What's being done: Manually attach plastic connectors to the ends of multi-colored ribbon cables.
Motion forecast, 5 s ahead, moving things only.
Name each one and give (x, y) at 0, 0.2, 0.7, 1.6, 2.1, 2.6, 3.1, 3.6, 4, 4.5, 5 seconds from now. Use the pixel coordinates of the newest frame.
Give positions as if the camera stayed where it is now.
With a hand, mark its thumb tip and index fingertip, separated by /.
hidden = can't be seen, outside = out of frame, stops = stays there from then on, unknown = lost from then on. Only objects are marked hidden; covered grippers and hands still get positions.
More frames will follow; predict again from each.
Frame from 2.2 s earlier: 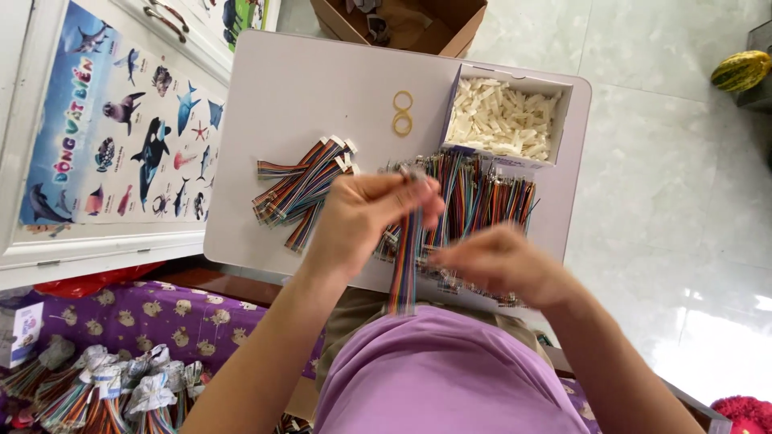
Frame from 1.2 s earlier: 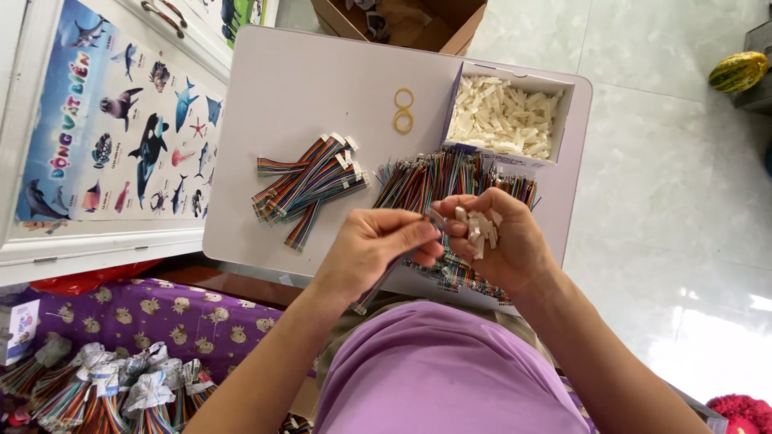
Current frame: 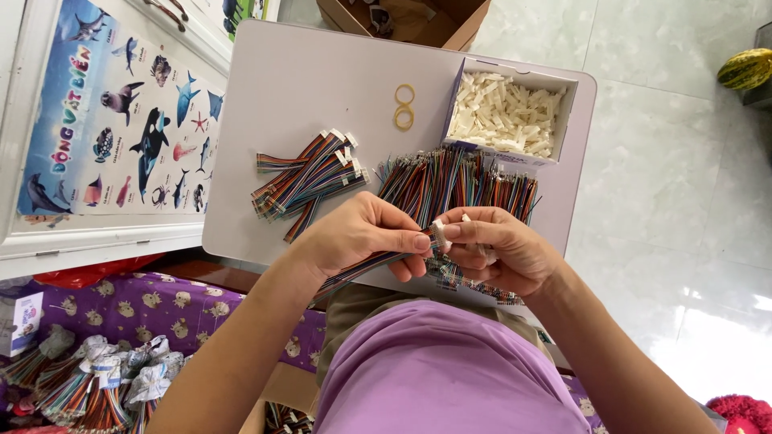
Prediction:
multi-colored ribbon cable: (378, 259) (375, 260) (370, 257) (380, 252) (397, 248) (410, 223) (345, 165) (320, 180) stops
multi-colored ribbon cable: hidden hidden hidden hidden hidden hidden hidden hidden hidden (462, 191) (432, 197)
handful of white plastic connectors: (474, 245) (484, 249) (485, 240) (480, 224) (474, 227) (484, 216) (510, 225) (518, 224) (506, 234) hidden hidden
left hand: (424, 237)/(426, 251) (423, 239)/(424, 252) (423, 240)/(421, 252) (428, 236)/(424, 246) (423, 239)/(417, 255) (424, 232)/(412, 243) (363, 166)/(360, 156) (442, 247)/(430, 219) (449, 236)/(423, 223) (448, 232)/(453, 233) (442, 203)/(452, 207)
right hand: (453, 227)/(444, 230) (452, 229)/(441, 228) (450, 225)/(439, 225) (436, 227)/(432, 225) (435, 233)/(431, 227) (445, 216)/(439, 214) (495, 169)/(476, 181) (506, 171)/(483, 193) (482, 194)/(468, 211) (455, 246)/(467, 270) (443, 267)/(444, 279)

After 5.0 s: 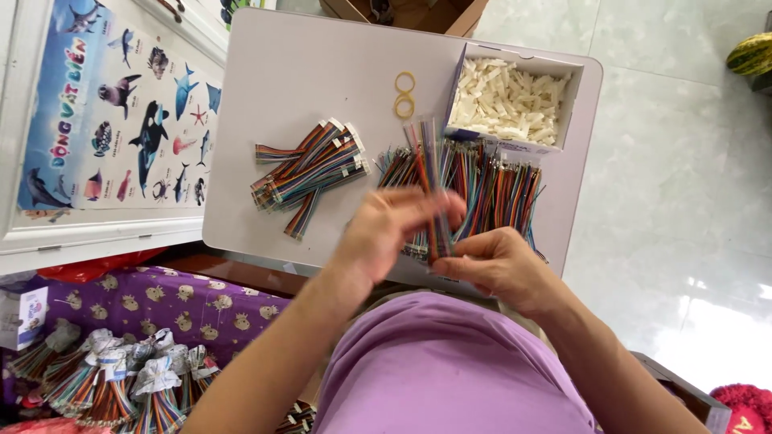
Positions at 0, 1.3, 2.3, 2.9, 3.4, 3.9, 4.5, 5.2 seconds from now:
multi-colored ribbon cable: (431, 193) (415, 265) (412, 267) (402, 250) (395, 248) (386, 231) (378, 241) (388, 244)
handful of white plastic connectors: hidden hidden (483, 220) (467, 222) (478, 221) (490, 221) (485, 217) (478, 212)
left hand: (441, 199)/(451, 202) (456, 211)/(466, 221) (443, 238)/(453, 245) (431, 219)/(444, 225) (428, 221)/(440, 225) (415, 195)/(428, 200) (412, 211)/(420, 217) (426, 218)/(437, 220)
right hand: (442, 264)/(443, 275) (468, 183)/(449, 198) (479, 197)/(450, 181) (465, 186)/(439, 184) (455, 211)/(442, 219) (481, 186)/(458, 195) (432, 195)/(432, 192) (451, 213)/(437, 209)

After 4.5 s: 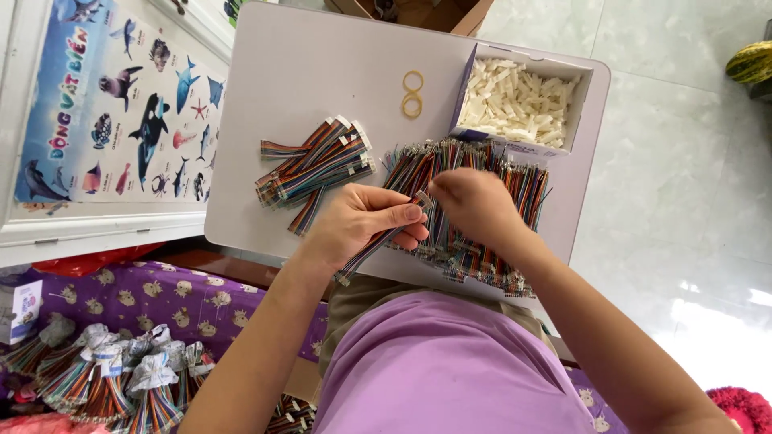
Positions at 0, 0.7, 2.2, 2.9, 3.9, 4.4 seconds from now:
multi-colored ribbon cable: (380, 239) (390, 243) (398, 244) (406, 245) (389, 214) (313, 153)
handful of white plastic connectors: (488, 217) (482, 212) (485, 218) (479, 228) (481, 200) (558, 201)
left hand: (415, 210)/(423, 216) (430, 217)/(440, 219) (431, 241)/(426, 252) (425, 234)/(421, 253) (407, 196)/(401, 197) (473, 250)/(449, 239)
right hand: (434, 194)/(434, 191) (454, 212)/(440, 208) (455, 225)/(442, 217) (446, 230)/(442, 225) (453, 203)/(447, 198) (558, 148)/(530, 159)

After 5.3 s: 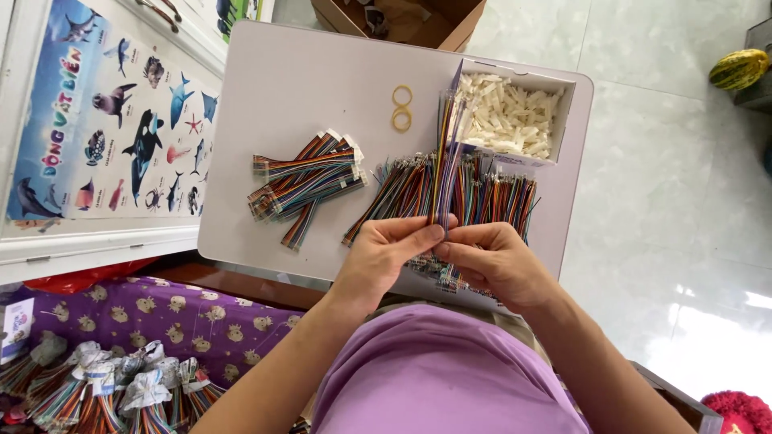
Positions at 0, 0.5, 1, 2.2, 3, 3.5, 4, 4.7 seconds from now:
multi-colored ribbon cable: (445, 175) (424, 195) (430, 184) (417, 273) (402, 272) (399, 267) (384, 274) (390, 260)
handful of white plastic connectors: hidden hidden hidden (488, 236) hidden hidden (510, 256) (493, 228)
left hand: (439, 235)/(452, 226) (436, 224)/(446, 220) (439, 226)/(449, 224) (445, 232)/(455, 235) (436, 218)/(449, 229) (435, 235)/(449, 238) (434, 248)/(438, 262) (431, 243)/(430, 255)
right hand: (444, 252)/(432, 254) (438, 264)/(434, 270) (442, 252)/(434, 254) (471, 190)/(459, 224) (454, 196)/(433, 203) (461, 230)/(441, 215) (471, 237)/(453, 229) (456, 233)/(446, 227)

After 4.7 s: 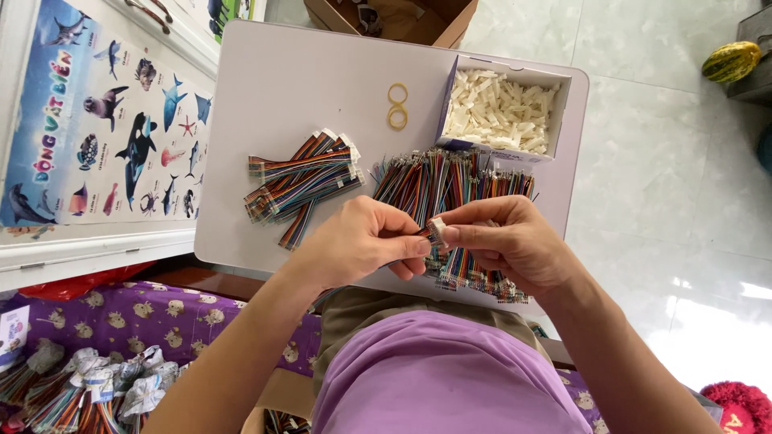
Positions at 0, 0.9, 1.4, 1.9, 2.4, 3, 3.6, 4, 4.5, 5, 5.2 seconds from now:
multi-colored ribbon cable: (386, 259) (386, 257) (385, 260) (400, 243) (402, 227) (401, 224) (370, 208) (316, 190) stops
multi-colored ribbon cable: hidden hidden hidden hidden hidden hidden hidden hidden hidden (457, 203) (440, 180)
handful of white plastic connectors: (489, 225) (490, 222) (492, 224) (491, 228) (480, 219) (475, 219) (520, 211) (550, 205) (518, 233) (485, 261) (471, 273)
left hand: (427, 242)/(426, 254) (434, 243)/(432, 257) (435, 243)/(434, 255) (428, 237)/(428, 250) (431, 228)/(424, 246) (423, 224)/(416, 239) (387, 189)/(386, 189) (439, 276)/(447, 233) (456, 275)/(423, 244) (437, 247)/(435, 225) (441, 248)/(444, 221)
right hand: (452, 231)/(442, 224) (454, 233)/(445, 225) (453, 234)/(446, 226) (447, 230)/(441, 225) (443, 222)/(436, 218) (441, 219)/(433, 214) (449, 204)/(443, 200) (549, 154)/(513, 176) (489, 203)/(473, 228) (460, 224)/(447, 250) (451, 243)/(442, 264)

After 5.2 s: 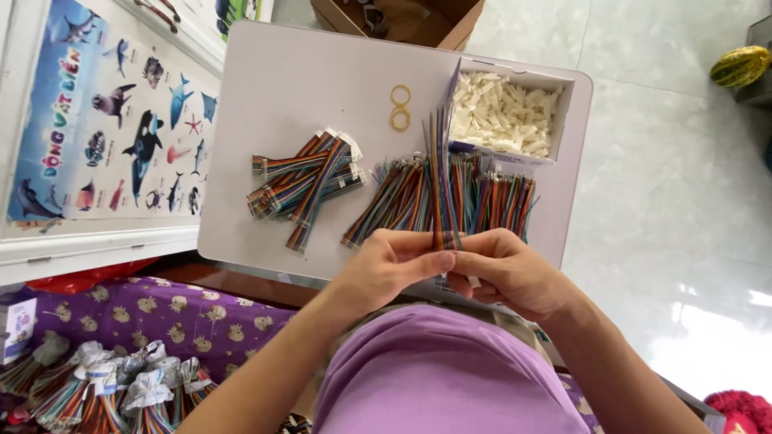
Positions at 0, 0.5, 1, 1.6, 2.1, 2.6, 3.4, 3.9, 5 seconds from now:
multi-colored ribbon cable: (443, 187) (434, 203) (426, 265) (419, 272) (415, 280) (393, 283) (381, 279) (380, 273) (401, 232)
handful of white plastic connectors: (473, 280) hidden hidden hidden (494, 239) (498, 232) (502, 231) (490, 229) (476, 222)
left hand: (444, 255)/(447, 227) (431, 210)/(442, 207) (451, 227)/(463, 228) (452, 229)/(465, 234) (450, 246)/(460, 252) (445, 262)/(450, 272) (441, 254)/(439, 266) (436, 247)/(438, 258) (421, 228)/(414, 237)
right hand: (453, 250)/(444, 270) (432, 283)/(421, 297) (484, 202)/(458, 221) (468, 196)/(451, 210) (477, 213)/(468, 212) (468, 243)/(452, 237) (468, 238)/(453, 229) (450, 240)/(444, 237) (445, 220)/(438, 212)

